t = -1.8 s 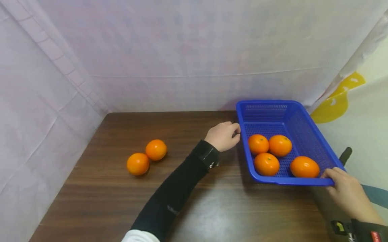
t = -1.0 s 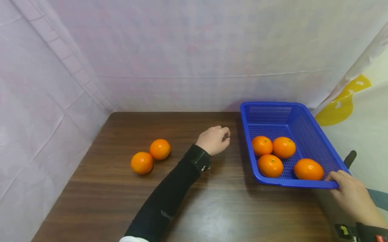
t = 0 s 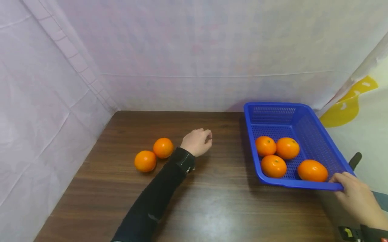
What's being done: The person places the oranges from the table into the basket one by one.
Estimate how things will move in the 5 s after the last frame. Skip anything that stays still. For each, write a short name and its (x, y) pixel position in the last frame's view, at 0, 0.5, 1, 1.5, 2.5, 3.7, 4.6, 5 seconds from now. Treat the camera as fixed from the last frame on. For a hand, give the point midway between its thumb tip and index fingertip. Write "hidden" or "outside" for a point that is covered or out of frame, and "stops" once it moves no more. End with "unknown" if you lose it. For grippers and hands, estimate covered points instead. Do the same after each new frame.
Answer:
orange: (163, 148) (163, 148) (163, 148) (163, 148) (164, 147) (171, 144) (184, 140) (190, 139)
left hand: (209, 140) (195, 141) (185, 142) (179, 144) (174, 148) (180, 144) (193, 140) (198, 139)

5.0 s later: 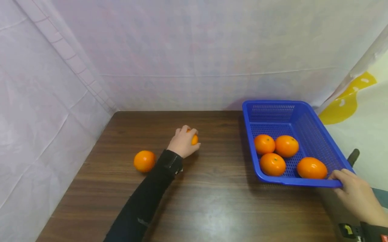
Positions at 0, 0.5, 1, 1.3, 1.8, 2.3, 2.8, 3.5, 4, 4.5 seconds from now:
orange: (189, 138) (195, 137) (203, 135) (206, 135) (213, 133) (219, 130) (226, 127) (240, 121) (251, 118) (259, 118)
left hand: (197, 139) (203, 138) (211, 136) (215, 136) (222, 133) (228, 130) (234, 126) (249, 120) (259, 118) (268, 119)

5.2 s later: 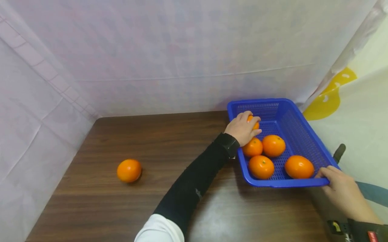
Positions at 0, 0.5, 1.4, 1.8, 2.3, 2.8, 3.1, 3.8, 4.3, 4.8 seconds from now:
left hand: (258, 125) (258, 126) (256, 130) (256, 131) (255, 130) (254, 125) (252, 121) (242, 121) (227, 125) (210, 131)

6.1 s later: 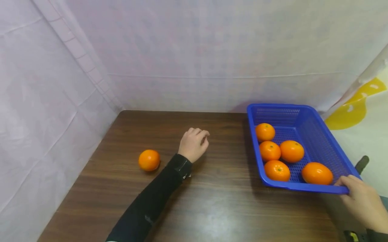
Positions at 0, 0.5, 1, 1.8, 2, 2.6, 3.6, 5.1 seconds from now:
orange: (149, 160) (149, 160) (149, 160) (149, 160) (149, 160) hidden (151, 159) (173, 150)
left hand: (205, 137) (199, 142) (193, 145) (175, 149) (173, 150) (163, 151) (161, 155) (182, 150)

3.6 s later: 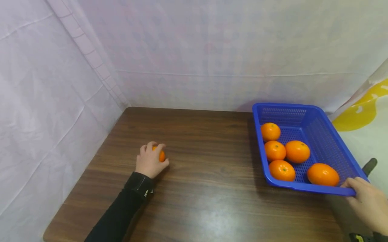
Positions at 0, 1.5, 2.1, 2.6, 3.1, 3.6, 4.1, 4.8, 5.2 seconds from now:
orange: (155, 155) (178, 148) (199, 142) (207, 139) (215, 137) (222, 133) (231, 128) (246, 123) (256, 118)
left hand: (165, 152) (186, 148) (208, 142) (216, 140) (224, 137) (230, 134) (239, 129) (254, 122) (265, 116)

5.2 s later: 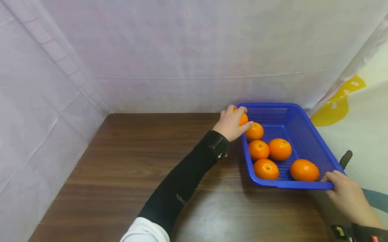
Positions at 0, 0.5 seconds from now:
orange: (239, 118) (249, 116)
left hand: (247, 116) (259, 114)

